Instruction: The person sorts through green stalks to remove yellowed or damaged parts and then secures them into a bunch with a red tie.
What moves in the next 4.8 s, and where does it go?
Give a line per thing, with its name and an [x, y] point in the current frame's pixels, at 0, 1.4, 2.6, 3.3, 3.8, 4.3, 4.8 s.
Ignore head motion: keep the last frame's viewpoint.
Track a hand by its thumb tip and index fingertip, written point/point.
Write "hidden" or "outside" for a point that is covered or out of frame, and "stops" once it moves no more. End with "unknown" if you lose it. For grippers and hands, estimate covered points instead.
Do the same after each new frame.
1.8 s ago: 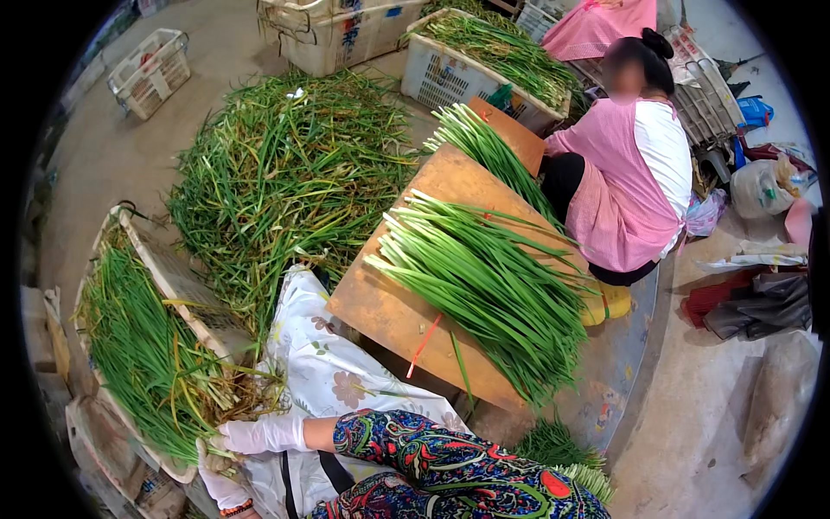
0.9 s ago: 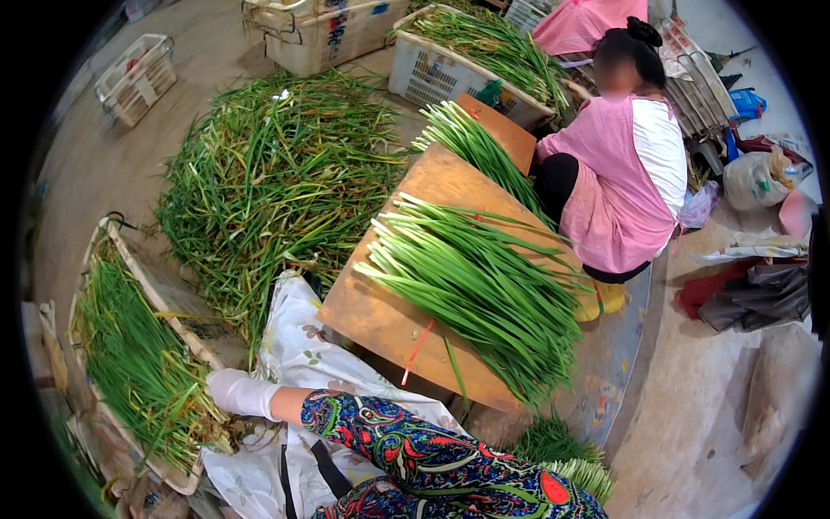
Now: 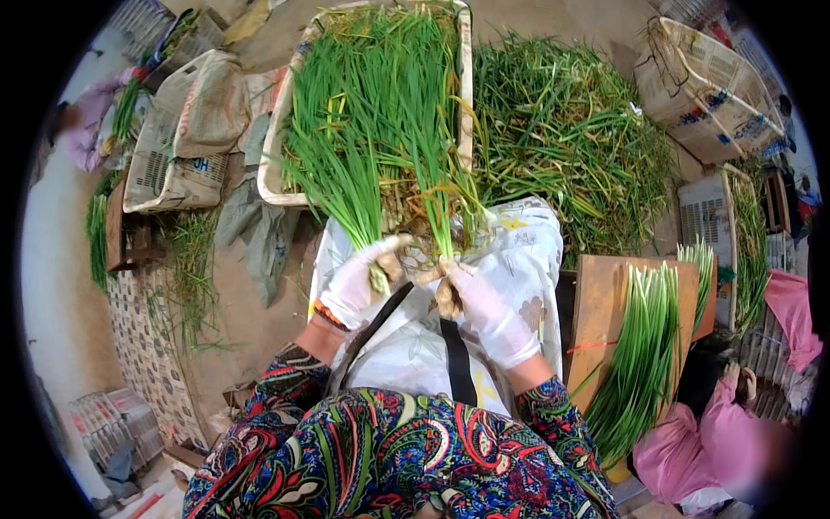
bunch of green stalks: [350, 197] [308, 194] [315, 187] [310, 195] [328, 221] [376, 232] [398, 201]
left hand: [389, 238]/[406, 236] [307, 276]/[330, 264] [341, 224]/[361, 212] [341, 229]/[363, 223] [359, 263]/[379, 266] [353, 322]/[361, 319] [359, 295]/[359, 292]
right hand: [448, 258]/[426, 286] [478, 124]/[488, 128] [538, 237]/[535, 229] [437, 189]/[452, 190] [393, 307]/[406, 304] [423, 194]/[401, 188] [658, 219]/[656, 210]

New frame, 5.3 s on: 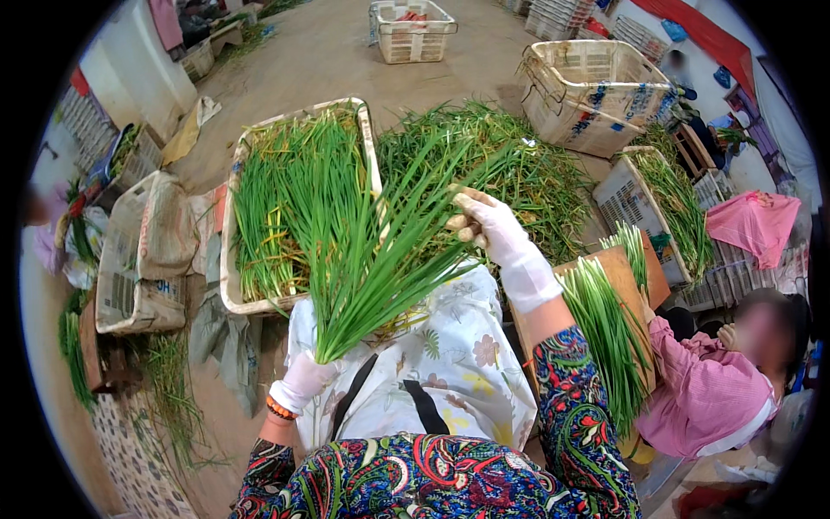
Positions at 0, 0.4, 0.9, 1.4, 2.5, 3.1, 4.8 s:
bunch of green stalks: [370, 279] [381, 278] [357, 283] [361, 280] [341, 281] [347, 286] [380, 240]
left hand: [342, 364]/[344, 345] [357, 353]/[358, 333] [347, 366]/[354, 349] [347, 363]/[354, 343] [338, 369]/[328, 343] [339, 366]/[338, 356] [292, 253]/[297, 218]
right hand: [463, 198]/[454, 195] [414, 217]/[404, 233] [391, 245]/[387, 238] [425, 195]/[415, 207] [445, 184]/[435, 178] [421, 235]/[410, 231] [304, 289]/[270, 254]

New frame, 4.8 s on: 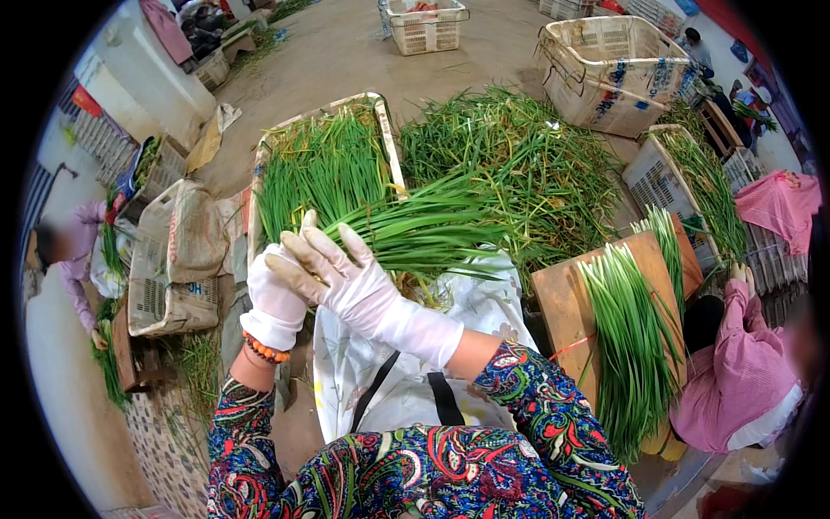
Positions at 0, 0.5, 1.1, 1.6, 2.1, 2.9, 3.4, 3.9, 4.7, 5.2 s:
bunch of green stalks: [402, 234] [370, 232] [329, 201] [394, 186] [651, 291] [633, 318] hidden hidden hidden hidden
left hand: [314, 250]/[318, 216] [300, 252]/[312, 210] [252, 245]/[257, 203] [310, 261]/[314, 259] [580, 276]/[565, 270] [606, 317]/[646, 306] [615, 318]/[651, 300] [595, 326]/[630, 312] [380, 295]/[386, 270] [419, 281]/[413, 280]
right hand: [323, 285]/[288, 253] [380, 234]/[410, 242] [497, 169]/[486, 185] [309, 245]/[271, 227] [683, 319]/[690, 300] [654, 308]/[662, 299] [640, 308]/[636, 307] [650, 307]/[657, 284] [394, 275]/[410, 273] [450, 307]/[459, 313]

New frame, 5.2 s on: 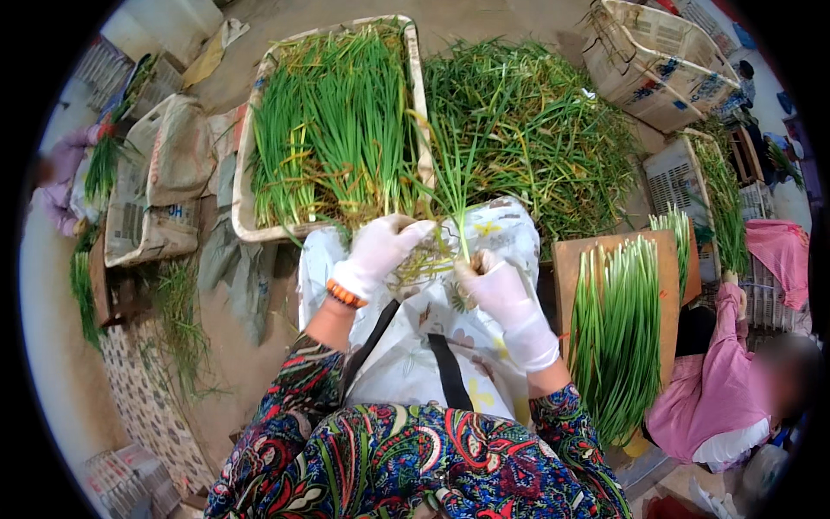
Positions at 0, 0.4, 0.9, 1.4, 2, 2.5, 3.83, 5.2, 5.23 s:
bunch of green stalks: [456, 195] [424, 230] [377, 212] [341, 188] [261, 241] [295, 198] [321, 145] [306, 171] [310, 173]
left hand: [428, 230]/[419, 226] [446, 247]/[455, 247] [385, 191]/[402, 195] [360, 177]/[378, 178] [293, 231]/[322, 230] [351, 210]/[376, 211] [333, 150]/[354, 149] [334, 182]/[347, 183] [340, 184]/[353, 186]
right hand: [459, 264]/[466, 272] [441, 279]/[438, 287] [447, 253]/[439, 257] [428, 252]/[433, 231] [385, 215]/[405, 215] [442, 223]/[437, 231] [474, 217]/[477, 218] [439, 237]/[457, 228] [432, 234]/[448, 224]

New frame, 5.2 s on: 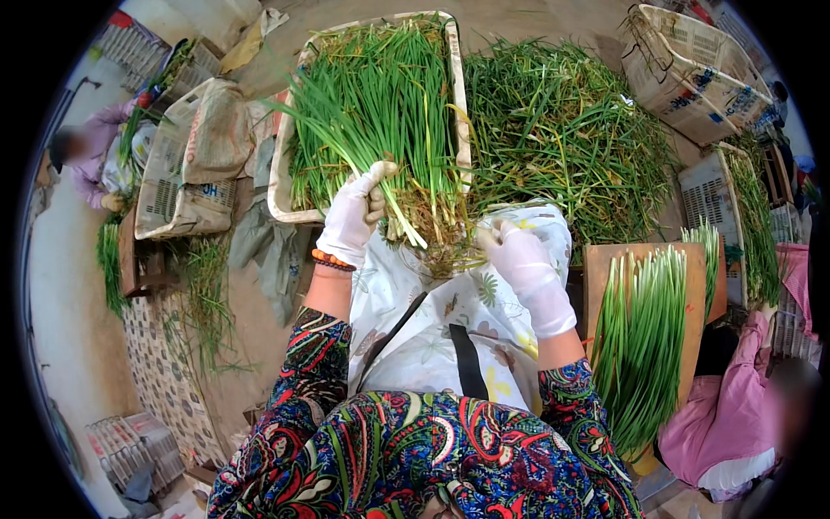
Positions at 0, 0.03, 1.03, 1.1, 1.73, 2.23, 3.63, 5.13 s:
bunch of green stalks: [350, 153] [355, 155] [377, 175] [403, 172] [402, 157] [373, 142] [369, 163] [331, 203]
left hand: [378, 165]/[390, 168] [384, 168]/[396, 171] [400, 213]/[420, 222] [421, 214]/[435, 224] [430, 185]/[441, 192] [391, 159]/[411, 158] [387, 188]/[396, 201] [356, 230]/[378, 236]
right hand: [478, 229]/[496, 223] [471, 226]/[488, 218] [447, 268]/[441, 301] [444, 286]/[438, 316] [451, 215]/[452, 221] [511, 217]/[502, 233] [446, 212]/[442, 208] [416, 276]/[430, 272]

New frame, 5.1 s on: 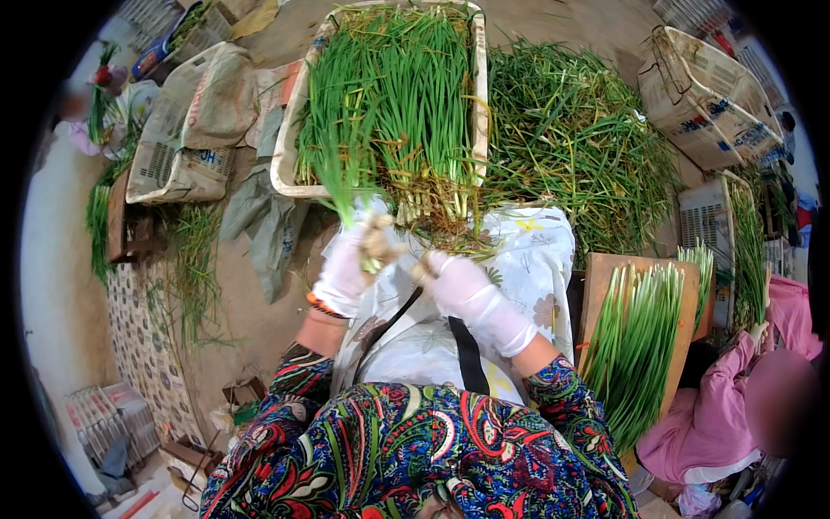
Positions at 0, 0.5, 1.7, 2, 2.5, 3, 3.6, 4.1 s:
bunch of green stalks: [340, 182] [361, 106] [409, 117] [394, 95] [505, 101] [532, 74] [535, 80] [583, 102]
clump of yellowed leaves: hidden hidden [588, 255] [644, 170] [560, 190] [580, 205] [674, 198] hidden
left hand: [363, 212]/[385, 221] [396, 146]/[415, 143] [429, 153]/[438, 152] [420, 124]/[440, 136] [548, 182]/[553, 170] [565, 174]/[570, 172] [556, 157]/[563, 149] [569, 171]/[585, 158]
right hand: [421, 265]/[434, 262] [441, 198]/[435, 183] [624, 291]/[620, 278] [680, 184]/[667, 162] [582, 180]/[566, 163] [614, 201]/[587, 178] [658, 194]/[634, 207] [633, 207]/[581, 246]

